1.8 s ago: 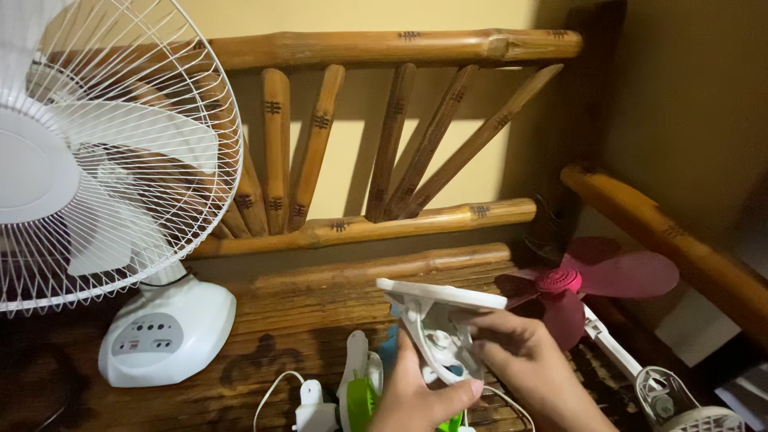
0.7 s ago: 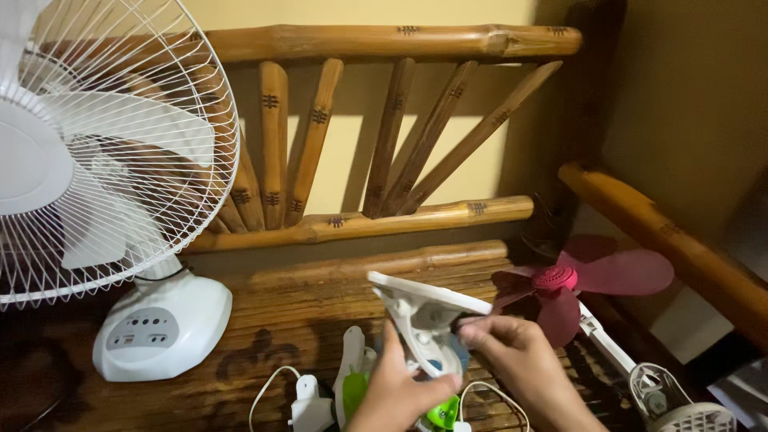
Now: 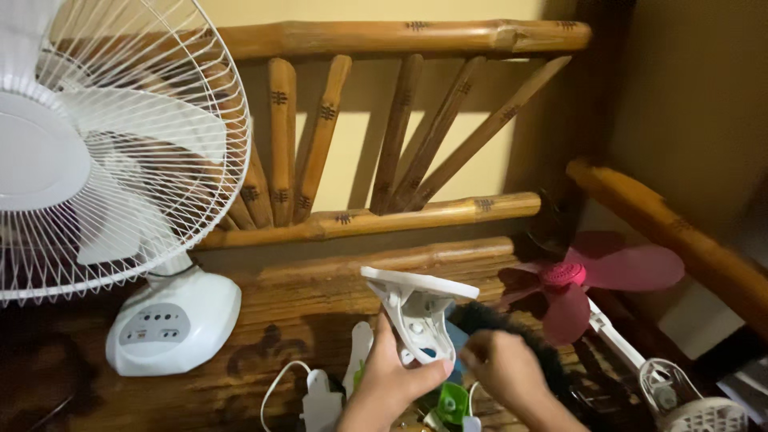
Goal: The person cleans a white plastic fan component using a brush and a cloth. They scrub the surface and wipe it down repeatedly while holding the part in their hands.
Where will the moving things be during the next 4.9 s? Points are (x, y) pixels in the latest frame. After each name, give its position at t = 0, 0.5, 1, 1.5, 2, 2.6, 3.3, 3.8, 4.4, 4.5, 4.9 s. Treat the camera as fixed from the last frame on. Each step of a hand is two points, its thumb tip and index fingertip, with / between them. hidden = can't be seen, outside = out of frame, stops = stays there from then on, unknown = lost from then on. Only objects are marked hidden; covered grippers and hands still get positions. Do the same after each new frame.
white plastic fan clamp: (418, 310) (442, 315) (440, 316) (439, 320) (390, 306) (405, 308) (474, 280) (505, 272) (493, 281) (492, 280) (433, 321)
small white plastic connector: hidden hidden hidden hidden hidden hidden (440, 331) (440, 349) (467, 402) stops
left hand: (447, 364)/(413, 299) (477, 387)/(417, 301) (475, 387)/(414, 304) (471, 387)/(414, 304) (423, 353)/(382, 295) (438, 365)/(405, 302) (427, 334)/(435, 344) (437, 356)/(432, 348) (436, 366)/(424, 349) (427, 341)/(416, 328) (387, 312)/(407, 311)
right hand: (463, 358)/(471, 353) (449, 346)/(448, 335) (446, 347)/(442, 343) (444, 341)/(440, 338) (473, 337)/(470, 338) (465, 336)/(455, 338) (493, 328)/(477, 329) (519, 321)/(481, 314) (509, 328)/(476, 327) (510, 330)/(479, 328) (457, 344)/(449, 338)

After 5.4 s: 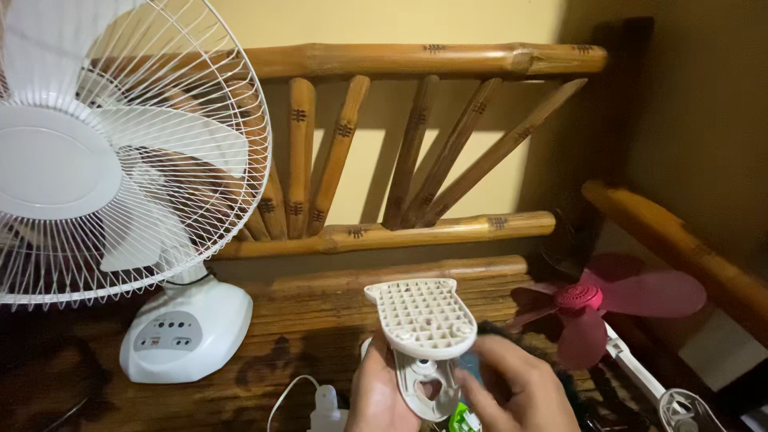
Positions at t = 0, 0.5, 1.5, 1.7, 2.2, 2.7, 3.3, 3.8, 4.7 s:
white plastic fan clamp: (424, 338) (405, 343) (442, 341) (455, 328) (456, 321) (451, 333) (460, 352) (480, 342) (481, 341)
left hand: (381, 318)/(422, 302) (364, 324)/(403, 312) (433, 322)/(374, 327) (421, 323)/(379, 321) (470, 360)/(429, 298) (444, 344)/(433, 310) (473, 396)/(461, 343) (431, 335)/(425, 323) (449, 376)/(432, 305)
right hand: (458, 377)/(460, 346) (470, 360)/(463, 339) (461, 410)/(496, 283) (476, 387)/(500, 286) (490, 383)/(513, 308) (490, 393)/(502, 315) (495, 394)/(468, 343) (508, 344)/(510, 336) (489, 374)/(482, 332)

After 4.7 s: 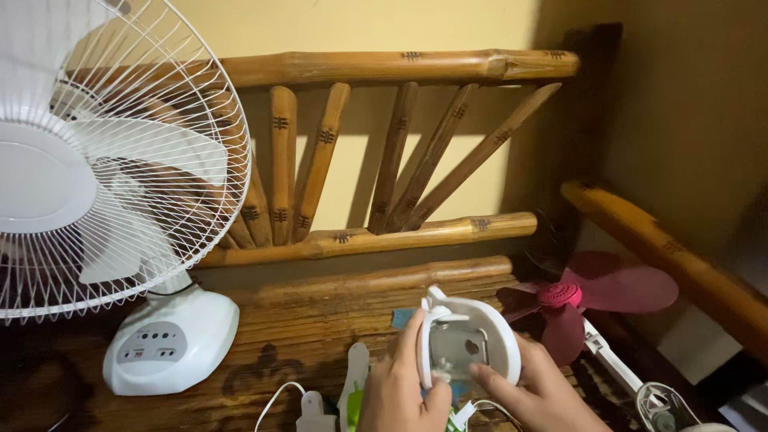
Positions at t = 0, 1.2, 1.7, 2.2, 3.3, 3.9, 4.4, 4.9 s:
white plastic fan clamp: (466, 342) (463, 332) (355, 328) (321, 330) (334, 311) (362, 317) (345, 318) (349, 326)
black bristle brush: hidden hidden hidden (492, 358) (495, 335) (456, 342) (442, 341) (431, 338)
left hand: (434, 378)/(416, 307) (408, 323)/(389, 296) (360, 325)/(352, 321) (329, 328)/(317, 315) (309, 306)/(340, 310) (357, 314)/(376, 315) (332, 319)/(355, 324) (321, 326)/(356, 329)
right hand: (474, 374)/(467, 333) (489, 339)/(477, 320) (445, 358)/(445, 320) (515, 356)/(511, 341) (543, 389)/(551, 370) (547, 397)/(525, 364) (524, 390)/(521, 369) (514, 382)/(515, 357)

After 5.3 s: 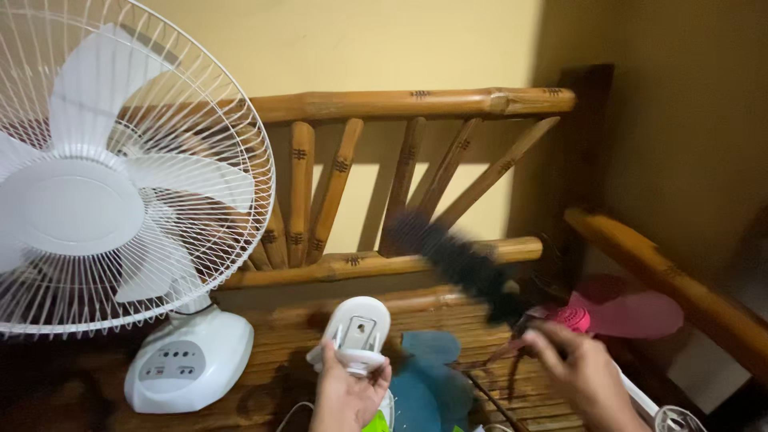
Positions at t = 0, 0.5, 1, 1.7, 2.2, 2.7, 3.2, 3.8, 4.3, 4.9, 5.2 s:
white plastic fan clamp: (355, 337) (381, 337) (396, 345) (358, 352) (342, 352) (418, 363) (370, 355) (403, 364) (431, 357) (399, 320) (364, 315)
black bristle brush: (470, 274) (467, 280) (427, 263) (402, 324) (402, 343) (427, 289) (396, 315) (484, 270) (506, 256) (494, 253) (434, 289)
left hand: (325, 341)/(366, 341) (361, 332)/(389, 346) (372, 328)/(389, 333) (360, 330)/(360, 323) (338, 329)/(341, 325) (425, 342)/(392, 337) (357, 332)/(377, 340) (401, 351)/(401, 339) (365, 338)/(406, 351) (367, 335)/(372, 333) (329, 330)/(335, 334)
right hand: (520, 343)/(527, 333) (511, 345)/(520, 332) (454, 362)/(457, 346) (473, 405)/(466, 353) (472, 422)/(463, 377) (490, 371)/(484, 326) (460, 403)/(454, 348) (485, 335)/(494, 344) (465, 341)/(473, 340) (501, 326)/(496, 327) (481, 379)/(480, 336)

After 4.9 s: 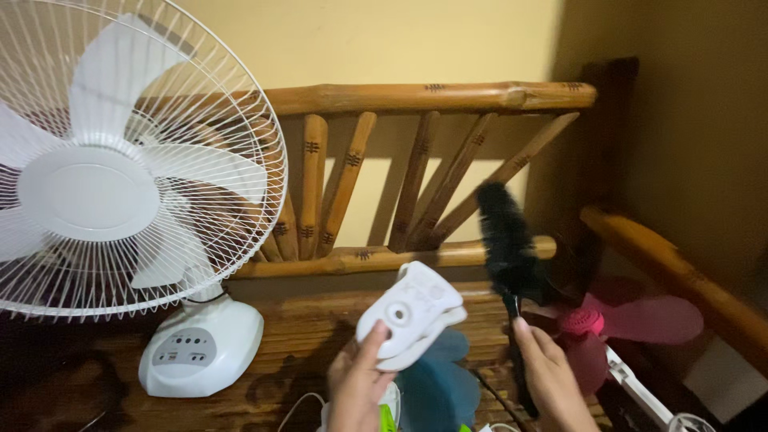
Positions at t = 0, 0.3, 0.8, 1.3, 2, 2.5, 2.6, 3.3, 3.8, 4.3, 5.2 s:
white plastic fan clamp: (410, 316) (375, 308) (337, 310) (411, 326) (399, 335) (363, 329) (352, 345) (423, 379) (409, 360) (326, 340) (309, 345)
black bristle brush: (509, 252) (446, 286) (443, 323) (459, 307) (537, 256) (429, 288) (388, 317) (518, 247) (461, 244) (387, 340) (404, 353)
left hand: (378, 328)/(383, 327) (341, 322)/(346, 326) (310, 325)/(319, 329) (379, 331)/(384, 328) (367, 326)/(365, 335) (348, 325)/(347, 330) (350, 328)/(349, 329) (389, 330)/(358, 334) (378, 330)/(406, 336) (313, 323)/(334, 354) (297, 321)/(313, 351)
right hand: (513, 327)/(508, 328) (491, 378)/(492, 335) (518, 407)/(500, 367) (506, 384)/(493, 357) (555, 337)/(562, 307) (478, 384)/(476, 341) (465, 396)/(457, 349) (468, 375)/(477, 369) (498, 362)/(506, 359) (458, 421)/(442, 371) (462, 421)/(446, 370)

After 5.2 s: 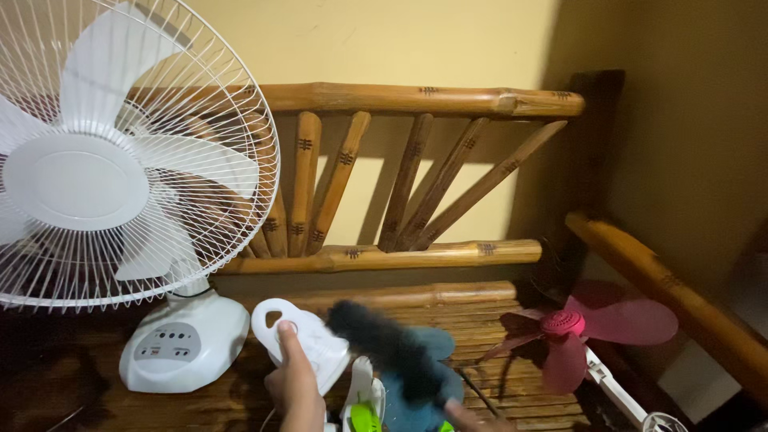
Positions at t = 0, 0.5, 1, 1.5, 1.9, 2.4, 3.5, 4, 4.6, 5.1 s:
white plastic fan clamp: (301, 346) (334, 337) (346, 332) (447, 367) (435, 358) (352, 362) (352, 350) (375, 337) (309, 322) (360, 321)
black bristle brush: (396, 353) (387, 325) (434, 332) (489, 251) (504, 216) (462, 339) (437, 362) (449, 352) (510, 319) (461, 309)
left hand: (289, 321)/(305, 351) (305, 320)/(339, 337) (317, 311)/(339, 330) (425, 351)/(419, 342) (394, 333)/(421, 341) (330, 332)/(346, 341) (336, 320)/(341, 330) (331, 324)/(346, 324) (267, 328)/(284, 323) (320, 327)/(327, 320)
right hand: (454, 420)/(438, 370) (465, 421)/(446, 366) (481, 386)/(475, 355) (485, 348)/(480, 363) (486, 342)/(485, 349) (565, 384)/(567, 355) (509, 397)/(511, 373) (504, 391)/(487, 341) (560, 362)/(558, 318) (507, 363)/(507, 334)

